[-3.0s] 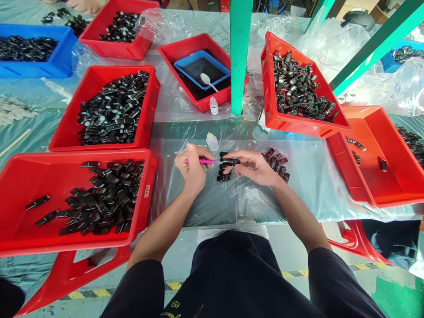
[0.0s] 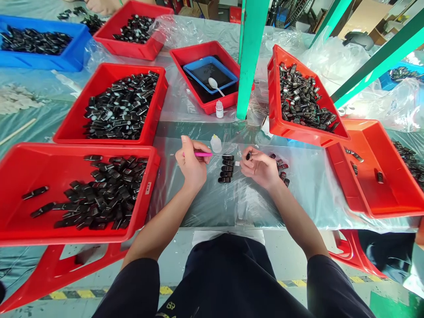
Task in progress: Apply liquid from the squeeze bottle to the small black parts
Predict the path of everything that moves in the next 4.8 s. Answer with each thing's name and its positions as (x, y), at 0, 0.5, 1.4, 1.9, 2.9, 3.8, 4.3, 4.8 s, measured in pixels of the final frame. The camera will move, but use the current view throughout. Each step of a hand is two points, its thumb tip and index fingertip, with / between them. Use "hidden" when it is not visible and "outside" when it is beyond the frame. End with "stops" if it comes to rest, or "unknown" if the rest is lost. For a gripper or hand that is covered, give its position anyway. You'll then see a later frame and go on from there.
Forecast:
pink-handled pick tool: (203, 155) (212, 153) (232, 161) (215, 158) (215, 158) (216, 157) (217, 156) (219, 159)
small black plastic part: (249, 155) (261, 146) (258, 143) (243, 153) (243, 153) (241, 156) (241, 156) (246, 151)
tiny white insert: hidden hidden (240, 162) (234, 153) (234, 152) hidden hidden hidden
left hand: (182, 133)/(207, 155) (200, 137)/(220, 155) (238, 163)/(238, 162) (235, 156)/(233, 152) (237, 156)/(233, 152) (238, 156)/(235, 155) (238, 158)/(234, 155) (237, 153)/(234, 156)
right hand: (250, 158)/(247, 155) (261, 147)/(261, 146) (260, 146)/(259, 141) (246, 154)/(242, 151) (243, 153)/(239, 152) (243, 156)/(237, 155) (243, 156)/(237, 156) (248, 150)/(246, 153)

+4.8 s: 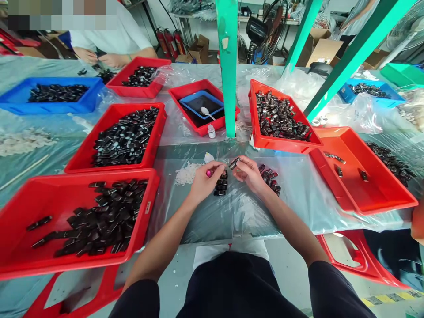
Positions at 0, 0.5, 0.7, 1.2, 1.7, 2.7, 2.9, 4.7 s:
pink-handled pick tool: (211, 172) (194, 173) (193, 166) (187, 161) (191, 160) (196, 161) (196, 161) (298, 175)
small black plastic part: (234, 163) (227, 165) (226, 166) (226, 166) (226, 167) (225, 170) (225, 171) hidden
left hand: (226, 166)/(225, 169) (178, 150)/(202, 161) (177, 148)/(203, 162) (200, 154)/(206, 163) (205, 155)/(209, 164) (209, 156)/(213, 166) (210, 157)/(213, 167) (282, 183)/(284, 183)
right hand: (235, 162)/(235, 165) (228, 167)/(226, 169) (226, 169)/(224, 169) (227, 169)/(224, 167) (227, 169)/(223, 168) (227, 171)/(223, 174) (226, 172)/(224, 174) unknown

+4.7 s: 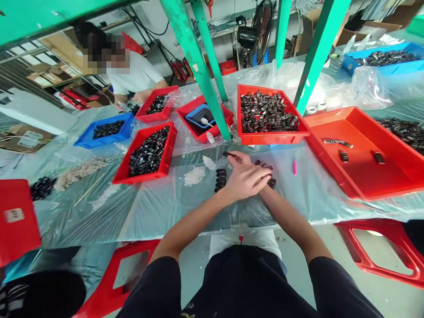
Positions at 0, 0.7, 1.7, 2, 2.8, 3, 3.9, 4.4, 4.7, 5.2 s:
translucent squeeze bottle with yellow tip: (209, 163) (208, 157) (197, 158) (195, 158) (194, 164) stops
small black plastic part: hidden (229, 152) (223, 161) stops
left hand: (266, 174)/(269, 175) (212, 159)/(211, 156) (192, 155)/(200, 158) (189, 154)/(198, 157) (195, 161)/(201, 163) (196, 161)/(201, 163) (198, 163)/(203, 164) (198, 168)/(200, 162) stops

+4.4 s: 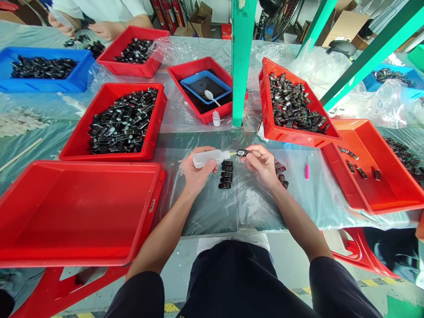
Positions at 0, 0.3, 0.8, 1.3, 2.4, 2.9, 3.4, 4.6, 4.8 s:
translucent squeeze bottle with yellow tip: (209, 159) (209, 159) (208, 159) (202, 155) (201, 152) stops
small black plastic part: (242, 153) (242, 153) (242, 155) (236, 160) (223, 173) (222, 174) (222, 169) (229, 168) (230, 169)
left hand: (215, 161)/(214, 152) (216, 161)/(215, 152) (214, 160)/(215, 154) (208, 158)/(210, 152) (204, 148)/(202, 154) (208, 152)/(205, 158) (201, 150)/(207, 155) stops
right hand: (246, 154)/(245, 152) (246, 155)/(245, 153) (246, 156)/(245, 154) (237, 163)/(241, 160) (220, 181)/(223, 175) (220, 181)/(223, 176) (225, 172)/(219, 172) (225, 173)/(225, 166) (225, 173)/(225, 166)

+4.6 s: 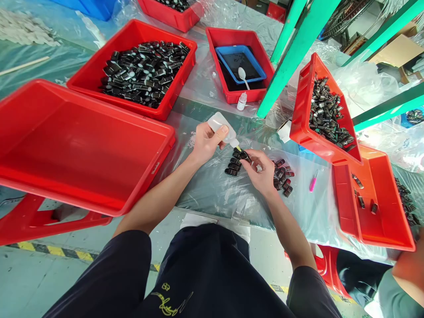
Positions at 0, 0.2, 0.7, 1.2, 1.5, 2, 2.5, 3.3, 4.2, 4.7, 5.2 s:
translucent squeeze bottle with yellow tip: (223, 129) (224, 129) (220, 122) (233, 130) (235, 132) (233, 130) (236, 132) (236, 132) (235, 130) (233, 129) (232, 128)
small black plastic part: (244, 156) (245, 157) (251, 150) (257, 150) (257, 150) (258, 149) (256, 155) (251, 152) (239, 157) stops
left hand: (230, 126)/(229, 138) (230, 126)/(229, 138) (224, 117)/(227, 127) (239, 136)/(230, 126) (243, 138)/(230, 128) (241, 136)/(229, 126) (242, 141)/(231, 126) (241, 140)/(229, 127) (242, 139)/(229, 127) (240, 136)/(228, 125) (239, 134)/(229, 124)
right hand: (240, 160)/(242, 153) (240, 160)/(241, 154) (249, 153)/(247, 146) (254, 150)/(252, 149) (256, 150)/(258, 143) (257, 150)/(262, 148) (249, 155)/(251, 157) (250, 156)/(249, 153) (241, 157)/(242, 156) (275, 153)/(273, 154) (267, 159)/(274, 162)

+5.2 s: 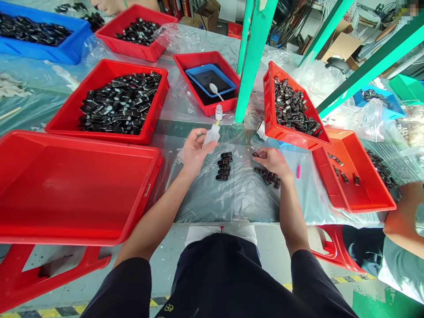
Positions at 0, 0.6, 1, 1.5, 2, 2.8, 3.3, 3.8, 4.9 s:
small black plastic part: (256, 155) (243, 148) (252, 150) (251, 154) (250, 155) (251, 153) (247, 151) (241, 149) (237, 153)
left hand: (218, 141)/(208, 135) (209, 133)/(210, 137) (206, 131)/(209, 138) (206, 132)/(209, 137) (208, 133)/(209, 139) (210, 134)/(212, 139) (209, 134)/(209, 139) (209, 132)/(209, 140) (214, 139)/(213, 144)
right hand: (252, 158)/(258, 159) (243, 148)/(245, 148) (249, 152)/(249, 149) (246, 153)/(244, 157) (246, 153)/(244, 158) (243, 152)/(247, 158) unknown

